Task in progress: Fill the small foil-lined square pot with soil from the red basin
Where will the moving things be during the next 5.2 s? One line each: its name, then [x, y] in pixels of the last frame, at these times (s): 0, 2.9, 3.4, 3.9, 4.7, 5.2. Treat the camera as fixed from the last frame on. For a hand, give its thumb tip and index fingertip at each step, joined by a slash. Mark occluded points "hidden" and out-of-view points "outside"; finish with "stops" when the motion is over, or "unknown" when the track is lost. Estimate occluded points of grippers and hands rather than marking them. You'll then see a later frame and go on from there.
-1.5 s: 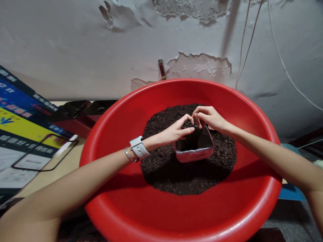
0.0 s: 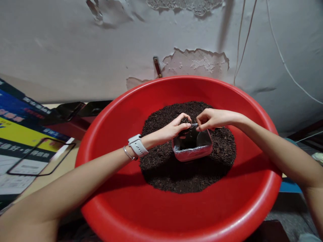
left hand: [193, 125]/[191, 123] [195, 135]/[203, 126] [194, 130]/[202, 124] [192, 125]/[198, 119] [186, 112]/[188, 124] [183, 112]/[186, 110]

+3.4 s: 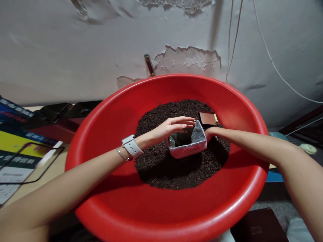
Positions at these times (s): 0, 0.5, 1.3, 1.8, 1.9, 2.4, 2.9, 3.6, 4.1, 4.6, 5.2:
handful of dark soil: hidden hidden [193, 113] [191, 115] [192, 113] [192, 113] [192, 113] [191, 116] [191, 117] [187, 118] [187, 119]
left hand: [187, 127]/[195, 121] [185, 122]/[192, 117] [179, 109]/[181, 121] [176, 110]/[180, 108] [174, 111]/[177, 103] [180, 121]/[179, 104] [182, 121]/[179, 104] [173, 116]/[175, 104] [172, 116]/[175, 104] [172, 116]/[175, 104] [173, 117]/[177, 106]

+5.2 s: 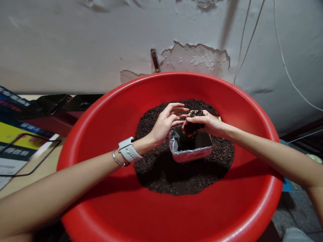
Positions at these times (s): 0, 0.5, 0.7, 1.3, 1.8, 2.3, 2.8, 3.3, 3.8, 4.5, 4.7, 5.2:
left hand: [179, 118]/[183, 107] [179, 118]/[183, 107] [178, 117]/[182, 107] [178, 117]/[182, 107] [179, 117]/[182, 107] [178, 117]/[183, 107] [179, 118]/[183, 108] [179, 119]/[183, 109] [179, 118]/[184, 110] [182, 115]/[185, 109] [182, 115]/[185, 110] [193, 127]/[187, 112]
right hand: [187, 120]/[185, 125] [187, 121]/[186, 126] [188, 123]/[185, 126] [188, 127]/[183, 125] [187, 127]/[181, 123] [185, 123]/[181, 127] [189, 113]/[178, 126] [185, 117]/[179, 127] [186, 128]/[177, 122] [191, 127]/[180, 118] [187, 125]/[179, 118] [191, 104]/[171, 115]

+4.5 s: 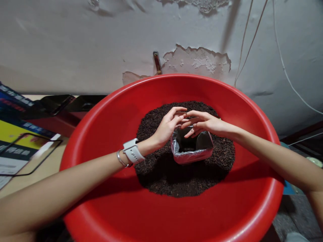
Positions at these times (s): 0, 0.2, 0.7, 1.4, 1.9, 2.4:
left hand: [184, 117]/[187, 111] [184, 116]/[187, 111] [194, 129]/[189, 113] [190, 130]/[192, 114] [195, 127]/[193, 114] [197, 131]/[197, 121]
right hand: [192, 128]/[182, 119] [189, 127]/[181, 119] [193, 106]/[173, 117] [193, 109]/[171, 124] [203, 94]/[181, 109] [199, 99]/[175, 113]

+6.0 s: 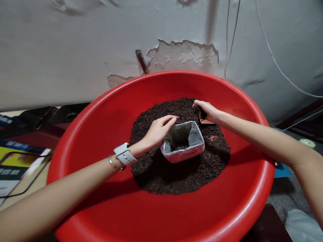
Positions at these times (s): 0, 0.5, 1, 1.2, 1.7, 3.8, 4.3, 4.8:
handful of dark soil: [200, 112] [182, 120] [182, 122] [182, 123] [182, 123] hidden hidden hidden
handful of dark soil: hidden hidden hidden hidden hidden hidden [167, 111] [169, 101]
left hand: [177, 119]/[180, 120] [176, 123]/[173, 133] stops
right hand: [192, 105]/[194, 107] [177, 124]/[175, 121] [177, 126]/[175, 123] [176, 128]/[174, 125] [174, 128]/[174, 124] [170, 129]/[169, 133] unknown

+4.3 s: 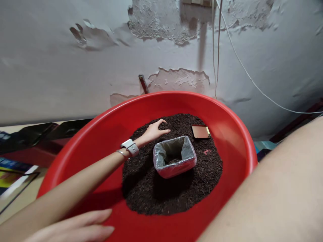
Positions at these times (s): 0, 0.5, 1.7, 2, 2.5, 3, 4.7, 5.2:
handful of dark soil: [164, 126] [165, 118] [174, 140] [174, 140] [173, 140] [173, 140] hidden hidden
left hand: [170, 130]/[167, 124] [175, 122]/[171, 118] [183, 143]/[182, 137] stops

